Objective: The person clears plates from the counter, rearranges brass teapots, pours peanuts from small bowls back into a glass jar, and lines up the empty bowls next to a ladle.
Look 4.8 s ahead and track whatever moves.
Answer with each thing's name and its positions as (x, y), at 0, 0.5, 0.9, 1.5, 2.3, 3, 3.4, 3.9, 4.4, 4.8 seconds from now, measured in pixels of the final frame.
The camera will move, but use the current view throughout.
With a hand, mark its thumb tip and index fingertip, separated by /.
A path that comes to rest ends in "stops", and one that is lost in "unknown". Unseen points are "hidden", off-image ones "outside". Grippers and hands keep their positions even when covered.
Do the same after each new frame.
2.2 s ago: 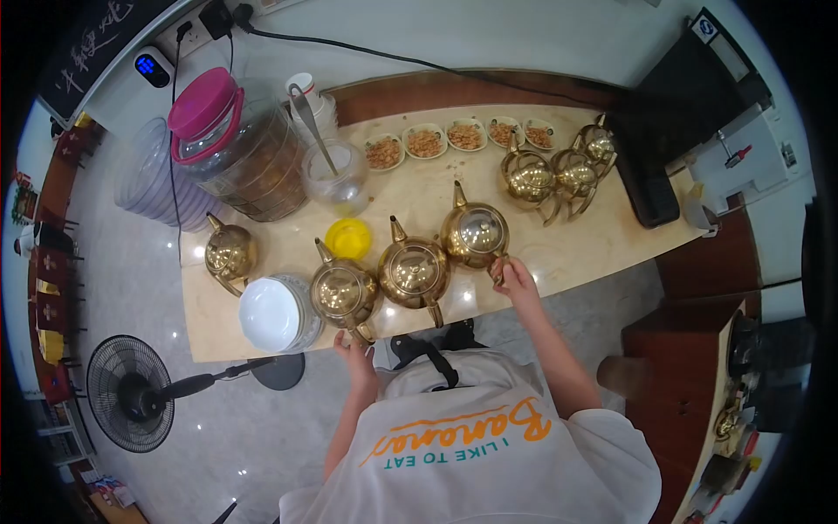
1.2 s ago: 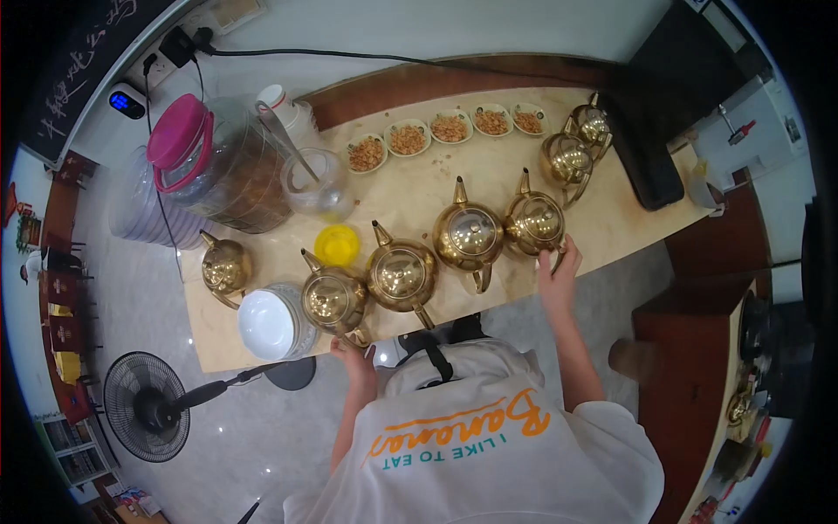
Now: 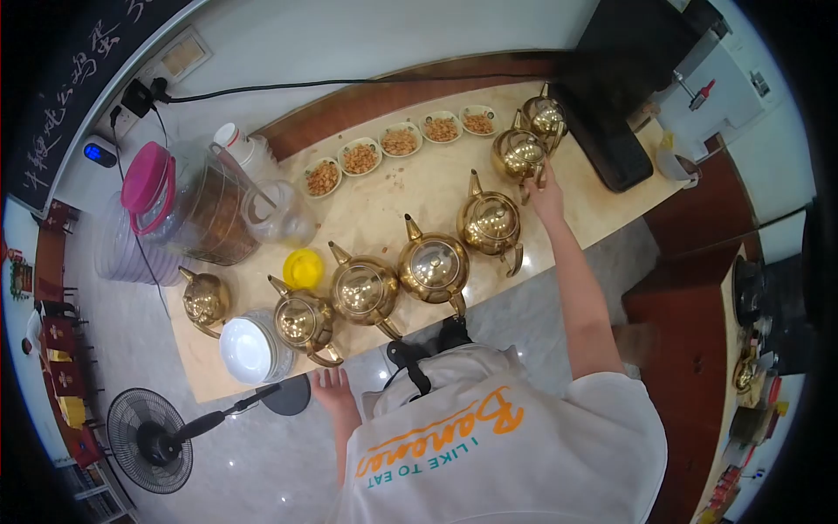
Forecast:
brass teapot: (519, 155) (543, 199) (536, 203) stops
brass teapot: (543, 118) (543, 118) (543, 118) (543, 118) (556, 133) (596, 190) stops
brass teapot: (206, 299) (206, 299) (206, 299) (205, 303) (198, 314) (554, 131) (556, 141) (569, 142) (572, 154) (529, 159)
left hand: (312, 373)/(317, 367) (204, 382)/(200, 381) (194, 314)/(198, 313) (191, 317)/(197, 323) (175, 350)/(183, 357) (543, 130)/(537, 139) (552, 151)/(540, 150) (568, 171)/(558, 162) (596, 213)/(587, 186) (571, 246)/(559, 205)
right hand: (532, 182)/(544, 160) (566, 236)/(576, 212) (545, 411)/(496, 386) (541, 223)/(524, 226) (568, 145)/(565, 143) (612, 204)/(612, 209) (602, 207)/(601, 202) (624, 200)/(622, 192) (613, 181)/(590, 162) (559, 180)/(533, 181)

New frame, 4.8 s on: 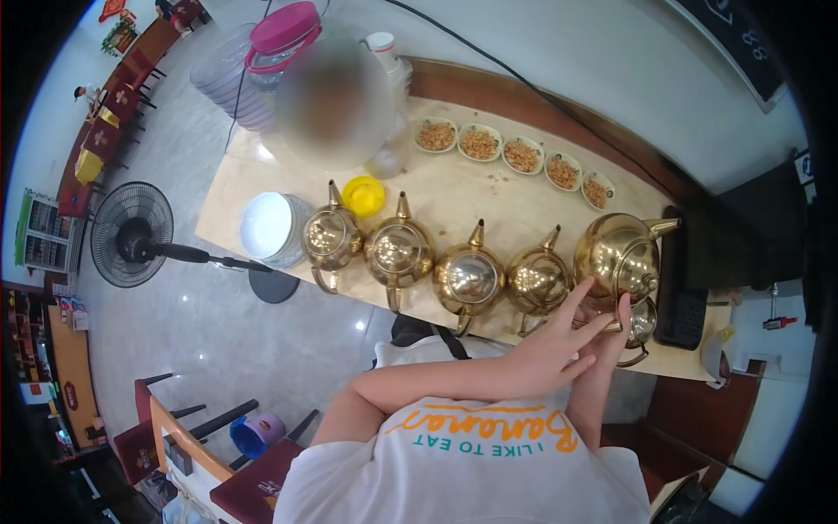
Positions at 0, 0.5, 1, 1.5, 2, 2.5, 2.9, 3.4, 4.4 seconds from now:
brass teapot: (331, 237) (331, 237) (331, 237) (331, 237) (331, 237) (331, 237) (332, 239) (302, 226) (306, 221)
brass teapot: (617, 259) (618, 261) (622, 259) (628, 261) (634, 267) (637, 266) (630, 261) (626, 256) (621, 263)
stack of white plates: (274, 229) (274, 229) (273, 227) (268, 219) (254, 212) stops
left hand: (592, 359)/(611, 318) (242, 288)/(237, 293) (281, 259)/(271, 264) (275, 249)/(261, 255) (261, 240)/(250, 247) (264, 246)/(256, 255) (325, 281)/(333, 278) (277, 261)/(284, 253) (381, 294)/(388, 294)
right hand: (625, 297)/(605, 280) (635, 297)/(614, 268) (637, 298)/(617, 269) (641, 302)/(624, 274) (646, 306)/(632, 283) (648, 305)/(632, 281) (642, 300)/(628, 277) (640, 293)/(622, 269) (636, 300)/(621, 278)

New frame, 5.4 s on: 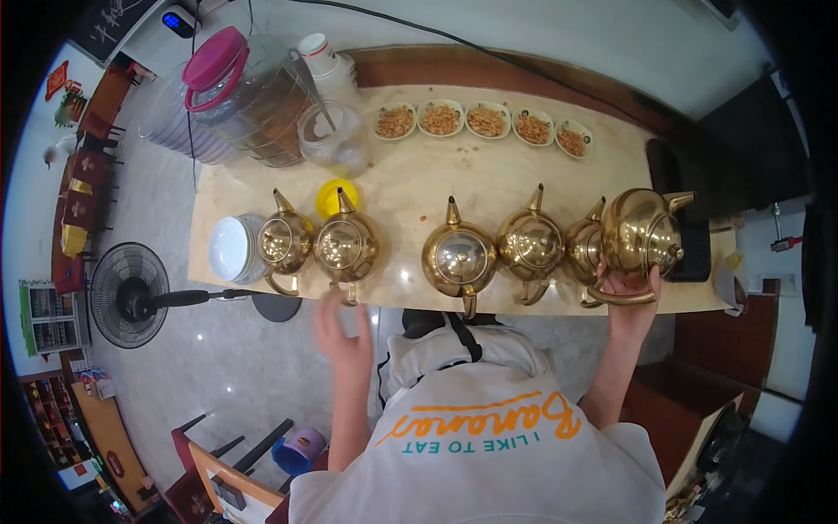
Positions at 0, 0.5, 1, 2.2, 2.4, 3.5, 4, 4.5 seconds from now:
brass teapot with silvery lid: (460, 258) (453, 255) (420, 250) stops
brass teapot: (532, 244) (532, 244) (532, 244) (497, 257) stops
brass teapot: (585, 248) (585, 248) (585, 248) (585, 248) (585, 248) (568, 256) stops
brass teapot: (640, 233) (663, 254) (665, 245) (701, 324) (698, 336) (677, 274) (657, 269) (655, 266)
left hand: (367, 305)/(344, 288) (453, 307)/(451, 303) (411, 298)/(413, 290) (482, 302)/(477, 290) (489, 305)/(484, 292) (588, 304)/(588, 298) (573, 304)/(573, 299) (626, 331)/(619, 305)
right hand: (657, 269)/(637, 249) (678, 288)/(659, 269) (679, 278)/(662, 259) (704, 359)/(692, 336) (700, 371)/(689, 349) (688, 289)/(689, 277) (667, 288)/(675, 273) (670, 280)/(668, 271)

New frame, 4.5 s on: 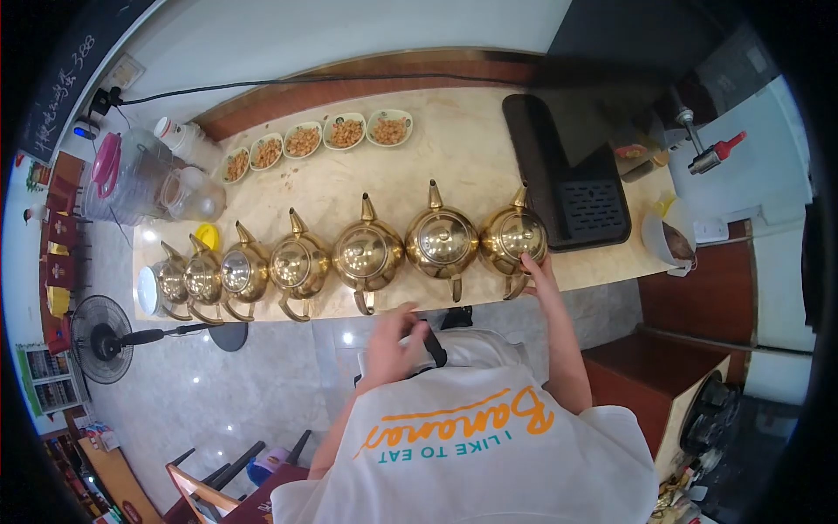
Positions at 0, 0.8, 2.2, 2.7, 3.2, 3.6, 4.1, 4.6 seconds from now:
left hand: (425, 328)/(404, 298) (449, 309)/(452, 303) (369, 320)/(373, 307) (286, 320)/(281, 308) (247, 320)/(238, 317) (243, 326)/(240, 321) (165, 326)/(157, 321) (140, 324)/(136, 324)
right hand: (525, 254)/(538, 242) (546, 254)/(555, 246) (531, 253)/(539, 236) (445, 241)/(446, 224) (409, 226)/(405, 221) (390, 203)/(388, 192) (341, 195)/(341, 180) (244, 213)/(248, 199)

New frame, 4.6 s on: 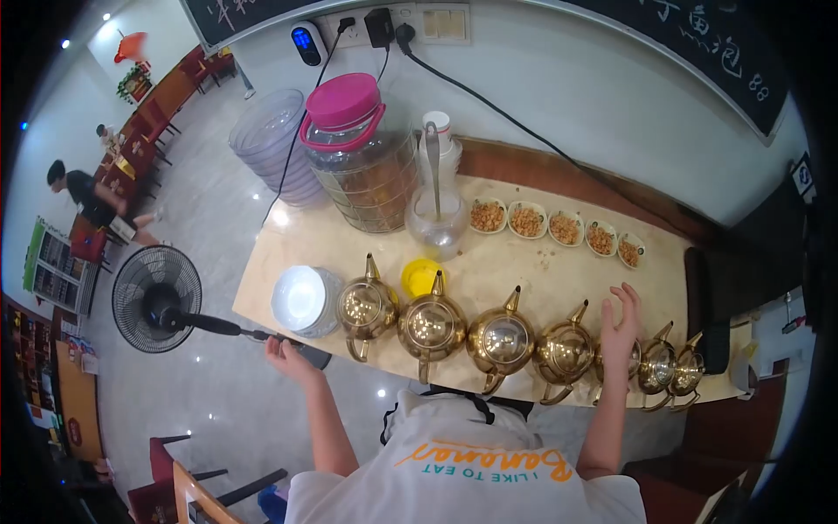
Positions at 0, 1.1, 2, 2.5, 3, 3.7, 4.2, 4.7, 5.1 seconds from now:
small cream peanut bowl: (487, 216) (487, 216) (498, 200) (469, 186) (452, 190) (447, 189) stops
left hand: (285, 341)/(271, 336) (309, 341)/(304, 342) stops
right hand: (610, 302)/(616, 290) (502, 224)/(498, 238) (513, 212)/(509, 225) (494, 194)/(496, 213) (476, 193)/(485, 210) (472, 187)/(483, 195) (471, 182)/(485, 187) (469, 181)/(483, 185) (465, 179)/(479, 183)

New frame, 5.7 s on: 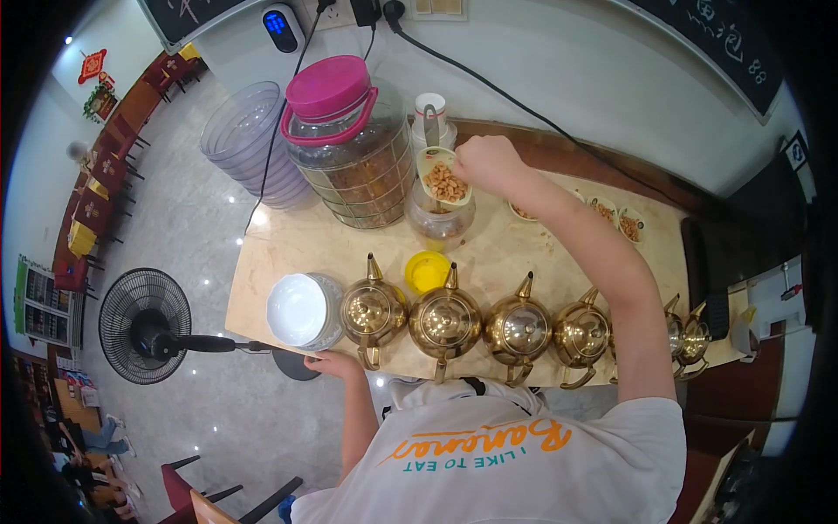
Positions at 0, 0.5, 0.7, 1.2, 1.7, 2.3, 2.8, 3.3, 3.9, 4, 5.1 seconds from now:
small cream peanut bowl: (444, 178) (430, 188) (436, 183) (499, 182) (487, 202) stops
small cream peanut bowl: (524, 210) (524, 210) (524, 210) (524, 210) (524, 210) (540, 196) (527, 161) (475, 163) (463, 168) (461, 169) (500, 192)
right hand: (464, 168)/(474, 168) (468, 201)/(469, 197) (470, 188)/(476, 186) (514, 194)/(512, 208) (494, 213)/(489, 225) (530, 210)/(520, 223) (528, 182)/(527, 197) (479, 171)/(487, 179) (468, 169)/(477, 172) (467, 170)/(474, 172) (490, 209)/(486, 219)

